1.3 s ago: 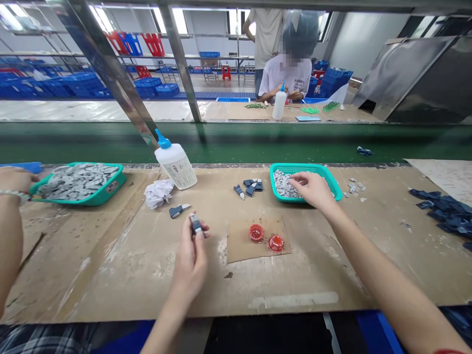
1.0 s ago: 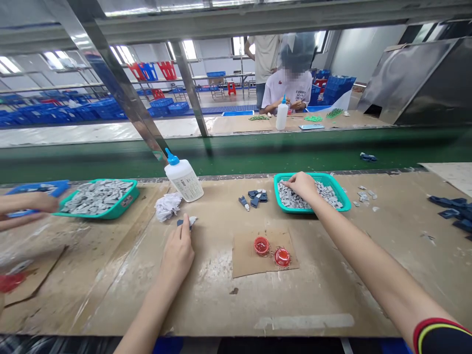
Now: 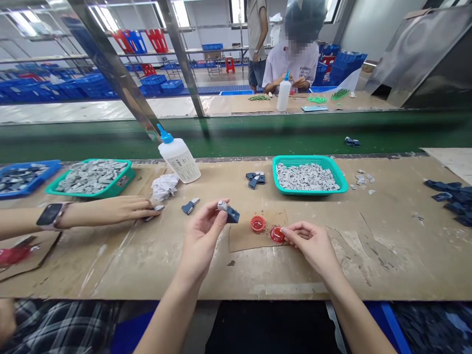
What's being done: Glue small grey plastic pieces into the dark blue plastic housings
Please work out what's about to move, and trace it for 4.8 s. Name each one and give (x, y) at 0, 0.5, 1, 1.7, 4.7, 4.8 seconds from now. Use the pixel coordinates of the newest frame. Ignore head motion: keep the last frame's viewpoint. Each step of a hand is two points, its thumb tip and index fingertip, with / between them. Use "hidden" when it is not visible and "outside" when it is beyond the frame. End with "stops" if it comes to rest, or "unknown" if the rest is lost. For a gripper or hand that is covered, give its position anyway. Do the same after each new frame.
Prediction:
dark blue housing with grey tip: (229, 212) (235, 236) (262, 244) (264, 251) hidden hidden
small grey plastic piece: (281, 231) (284, 232) (270, 246) hidden hidden hidden
left hand: (226, 213)/(227, 200) (233, 238)/(230, 222) (263, 246)/(260, 232) (268, 256)/(266, 235) (255, 173)/(252, 174) (257, 172)/(252, 174)
right hand: (281, 229)/(284, 234) (284, 231)/(288, 235) (269, 245)/(275, 251) (268, 253)/(272, 259) (294, 228)/(293, 233) (289, 229)/(289, 235)

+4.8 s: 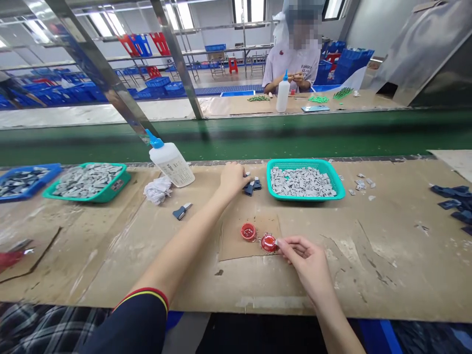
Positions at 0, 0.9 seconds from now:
dark blue housing with grey tip: (246, 177) (219, 224)
left hand: (252, 177)/(247, 179) (214, 218)/(223, 215)

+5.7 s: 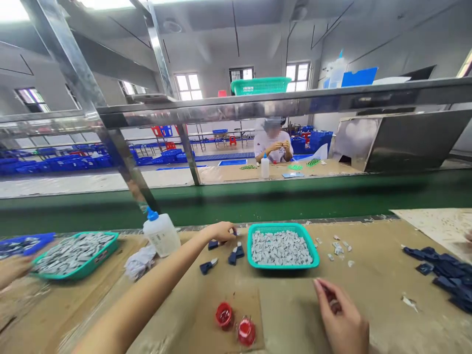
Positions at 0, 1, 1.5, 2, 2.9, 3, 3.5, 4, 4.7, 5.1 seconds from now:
dark blue housing with grey tip: (232, 231) hidden hidden (228, 239) (191, 338) (194, 343) (201, 344) outside outside (212, 333)
small grey plastic piece: hidden hidden hidden hidden (258, 332) (257, 332) (255, 332) outside hidden hidden
right hand: (317, 285)/(318, 283) (317, 272)/(311, 270) (314, 269)/(309, 267) (315, 276)/(311, 277) (258, 336)/(262, 333) (256, 335)/(262, 334) (253, 333)/(260, 333) outside outside (220, 341)/(218, 353)

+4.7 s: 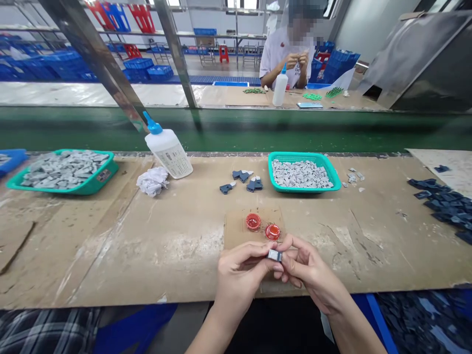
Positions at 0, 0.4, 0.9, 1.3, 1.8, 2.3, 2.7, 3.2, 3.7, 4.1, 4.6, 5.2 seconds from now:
dark blue housing with grey tip: (275, 256) (257, 232) (185, 234) (155, 219) (147, 209) hidden hidden hidden hidden hidden hidden hidden
dark blue housing with grey tip: (227, 187) (227, 187) (227, 187) (227, 187) (223, 191) (217, 210) (218, 223) (222, 229) (243, 236) (269, 243) (274, 253) (173, 232)
small grey plastic piece: hidden hidden hidden hidden hidden hidden (293, 233) (278, 232) (283, 232) (280, 241) hidden hidden
left hand: (279, 262)/(277, 258) (264, 242)/(261, 219) (185, 235)/(189, 222) (154, 228)/(157, 214) (228, 193)/(228, 181) (211, 204)/(221, 197) (218, 222)/(221, 216) (225, 229)/(225, 220) (247, 237)/(241, 229) (271, 247)/(266, 235) (279, 258)/(277, 243) (178, 230)/(174, 218)
right hand: (276, 255)/(280, 257) (265, 236)/(258, 245) (299, 170)/(295, 168) (288, 176)/(287, 179) (307, 200)/(305, 204) (302, 228)/(303, 232) (294, 231)/(296, 234) (278, 230)/(281, 235) (285, 232)/(286, 238) (283, 240)/(285, 249) (277, 251)/(282, 250) (294, 173)/(296, 170)

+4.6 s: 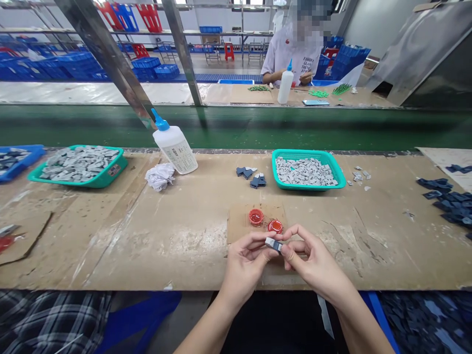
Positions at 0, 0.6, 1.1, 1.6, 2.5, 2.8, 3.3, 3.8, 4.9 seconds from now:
dark blue housing with grey tip: (274, 245) (178, 223) (145, 202) (145, 202) hidden hidden hidden hidden hidden
dark blue housing with grey tip: (240, 171) (240, 171) (240, 171) (233, 171) (238, 232) (249, 236) (267, 239) (275, 238) (155, 212)
small grey plastic piece: hidden hidden hidden (304, 219) (277, 226) (284, 226) (275, 240) hidden hidden
left hand: (279, 250)/(278, 236) (183, 222)/(179, 211) (180, 192)/(187, 177) (231, 176)/(237, 167) (244, 236)/(240, 222) (257, 242)/(250, 228) (276, 247)/(266, 231) (285, 252)/(280, 231) (198, 192)/(204, 173)
right hand: (278, 244)/(283, 244) (297, 170)/(299, 167) (285, 165)/(287, 170) (307, 214)/(302, 216) (278, 227)/(281, 229) (286, 227)/(286, 228) (277, 240)/(280, 242) (278, 242)/(287, 249) (296, 155)/(293, 154)

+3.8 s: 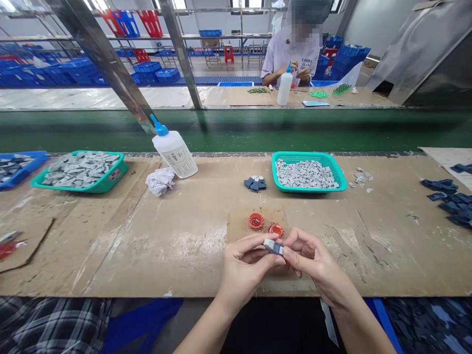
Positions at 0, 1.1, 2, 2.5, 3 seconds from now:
dark blue housing with grey tip: (274, 247) (154, 218) stops
dark blue housing with grey tip: (249, 183) (249, 183) (219, 198) (227, 228) (239, 233)
small grey plastic piece: hidden hidden (295, 234) (281, 231) (280, 230)
left hand: (285, 259)/(280, 238) (198, 197)/(204, 177) (219, 199)/(223, 192) (227, 228)/(224, 220) (240, 235)/(234, 230)
right hand: (278, 249)/(287, 256) (296, 158)/(293, 157) (299, 238)/(296, 231) (284, 231)/(283, 232) (282, 231)/(284, 233)

